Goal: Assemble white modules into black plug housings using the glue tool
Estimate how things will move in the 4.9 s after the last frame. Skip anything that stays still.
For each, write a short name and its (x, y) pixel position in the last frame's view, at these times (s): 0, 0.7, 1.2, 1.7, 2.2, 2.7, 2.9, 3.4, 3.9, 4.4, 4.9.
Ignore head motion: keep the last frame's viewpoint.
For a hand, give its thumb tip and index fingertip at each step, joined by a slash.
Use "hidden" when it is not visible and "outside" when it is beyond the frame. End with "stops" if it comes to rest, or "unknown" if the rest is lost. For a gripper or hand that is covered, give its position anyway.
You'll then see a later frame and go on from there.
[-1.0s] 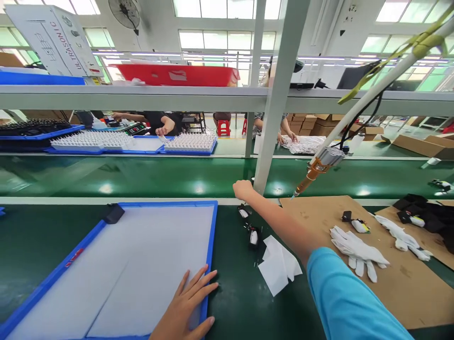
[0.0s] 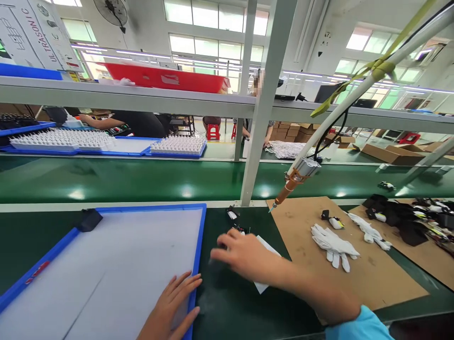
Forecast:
black plug housing with white module: (219, 259) (222, 270) (222, 270) (233, 316) (227, 315) (231, 307) (231, 307) (231, 302) (239, 300) (234, 301) (240, 291)
gold glue dispenser tool: (293, 181) (293, 181) (296, 173) (298, 200) (293, 240) (293, 246) (293, 246) (290, 245) (287, 249) (295, 242) (306, 241)
left hand: (191, 306)/(203, 281) (212, 288)/(213, 261) (226, 282)/(222, 246) outside/(244, 290) (231, 324)/(229, 295) (240, 310)/(229, 298) (240, 312)/(229, 300) (241, 307)/(229, 295) (248, 303)/(238, 288) (242, 306)/(234, 286) (237, 295)/(245, 274)
right hand: (228, 257)/(215, 253) (274, 225)/(268, 218) (287, 190)/(297, 175) (280, 217)/(280, 200) (274, 260)/(263, 238) (282, 266)/(266, 243) (282, 265)/(266, 249) (284, 264)/(267, 242) (280, 270)/(260, 256) (301, 259)/(274, 244) (314, 260)/(287, 244)

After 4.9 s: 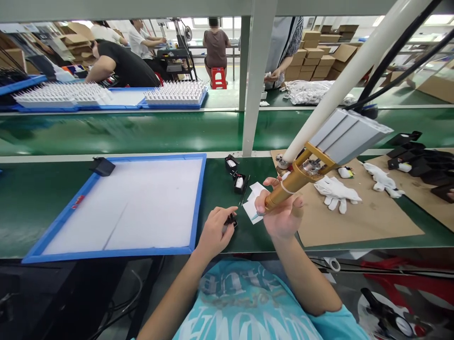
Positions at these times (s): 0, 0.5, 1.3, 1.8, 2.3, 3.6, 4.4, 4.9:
black plug housing with white module: (240, 183) (240, 183) (240, 183) (240, 183) (237, 181) (226, 224) (231, 225) (228, 223)
black plug housing with white module: (231, 220) (229, 227) (218, 226) (172, 201) stops
gold glue dispenser tool: (297, 178) (299, 178) (300, 175) (304, 172) (305, 174) (280, 178) (270, 179) (272, 178)
left hand: (230, 223)/(237, 210) (234, 224)/(238, 220) (214, 211)/(223, 208) (176, 199)/(170, 187) (245, 188)/(233, 165) (232, 229)/(225, 223) (238, 227)/(230, 220) (232, 226)/(227, 220)
right hand: (302, 196)/(277, 183) (304, 196)/(282, 184) (306, 195)/(286, 182) (302, 192)/(293, 179) (303, 192)/(293, 181) (265, 198)/(257, 187) (254, 200)/(245, 185) (273, 199)/(255, 181)

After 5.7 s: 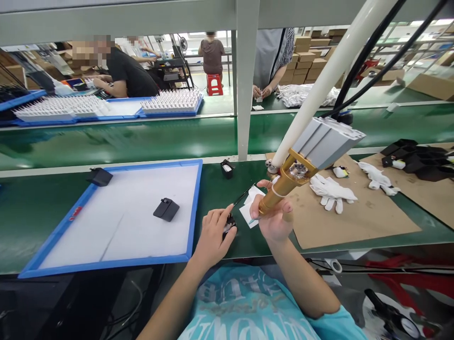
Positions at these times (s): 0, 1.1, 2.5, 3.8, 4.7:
black plug housing with white module: (228, 225) (229, 225) (155, 208) (135, 234) (93, 170)
black plug housing with white module: (166, 210) (166, 210) (173, 210) (169, 219) (109, 171)
gold glue dispenser tool: (287, 181) (289, 178) (292, 177) (295, 170) (294, 170)
left hand: (231, 224)/(234, 206) (233, 224)/(238, 222) (172, 204)/(170, 196) (152, 226)/(163, 208) (124, 175)/(111, 161)
right hand: (290, 201)/(273, 186) (292, 193)/(278, 181) (295, 194)/(279, 177) (291, 190)/(280, 174) (286, 183)/(277, 170)

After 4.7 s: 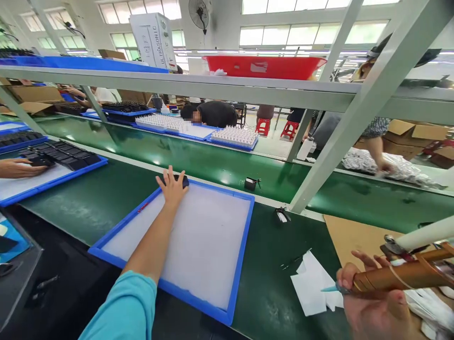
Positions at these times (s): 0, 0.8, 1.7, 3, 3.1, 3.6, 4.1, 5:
black plug housing with white module: (250, 183) (253, 176) (300, 324) (288, 314) (291, 313) (298, 317) (287, 292) (281, 280)
gold glue dispenser tool: (415, 274) (438, 287) (447, 302) (413, 303) (412, 302) (414, 307) (433, 284) (388, 205)
left hand: (187, 187)/(185, 172) (246, 180)/(245, 174) outside/(300, 300) (287, 316)/(279, 296) (289, 315)/(283, 296) (297, 318)/(292, 297) (285, 291)/(277, 276) (281, 290)/(278, 271)
right hand: (405, 290)/(374, 257) (409, 304)/(379, 274) (420, 322)/(393, 288) (395, 322)/(352, 271) (390, 319)/(350, 275) (390, 322)/(344, 280) (388, 292)/(372, 273) (299, 258)/(290, 253)

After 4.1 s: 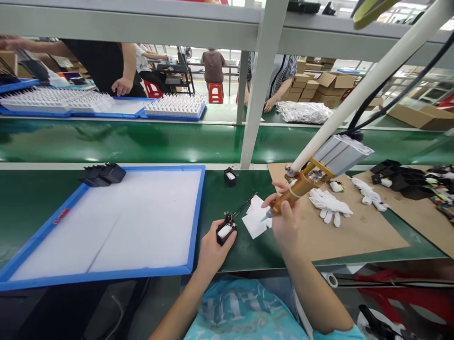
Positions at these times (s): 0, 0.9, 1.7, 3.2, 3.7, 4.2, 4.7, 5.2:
black plug housing with white module: (226, 230) (225, 230) (227, 230) (233, 235) stops
gold glue dispenser tool: (303, 184) (299, 138) stops
black tweezers: (245, 204) (239, 206) (266, 229) (261, 233) (267, 238) (265, 246) (262, 237) (262, 239)
left hand: (233, 231)/(227, 223) (231, 231)/(227, 219) (231, 231)/(228, 217) (240, 240)/(239, 220) (241, 244)/(238, 226) stops
right hand: (285, 201)/(280, 193) (246, 203)/(240, 202) (260, 230)/(245, 233) (248, 232)/(243, 226) (252, 235)/(252, 239) (246, 243)/(247, 244) (245, 240)/(244, 239) (245, 243)/(245, 245)

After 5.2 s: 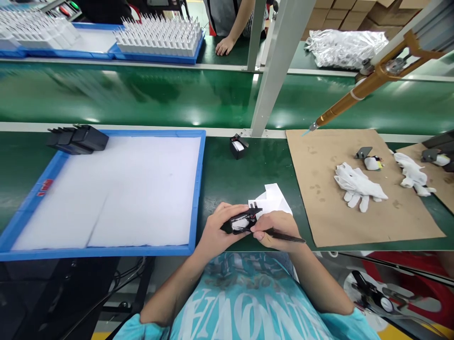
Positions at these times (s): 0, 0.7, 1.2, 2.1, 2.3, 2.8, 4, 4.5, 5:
black plug housing with white module: (238, 146) (238, 146) (238, 146) (238, 146) (238, 146) (238, 146) (238, 146) (238, 146) (234, 161)
black plug housing with white module: (240, 223) (239, 220) (242, 209) (246, 221) (244, 222) (244, 221) (220, 232) (138, 172) (125, 181)
black tweezers: (277, 234) (281, 233) (305, 209) (309, 216) (308, 216) (309, 217) (258, 218) (267, 206) (267, 206)
left hand: (249, 231)/(249, 209) (248, 228)/(248, 207) (251, 214)/(246, 193) (249, 219)/(255, 206) (250, 218)/(254, 213) (252, 219)/(254, 211) (210, 207)/(227, 192) (144, 172)/(137, 154) (187, 205)/(178, 182)
right hand: (254, 235)/(255, 237) (257, 231)/(257, 233) (300, 196)/(290, 200) (295, 198)/(284, 204) (293, 198)/(283, 204) (294, 199)/(283, 205) (258, 213)/(245, 209) (266, 174)/(259, 150) (232, 176)/(225, 134)

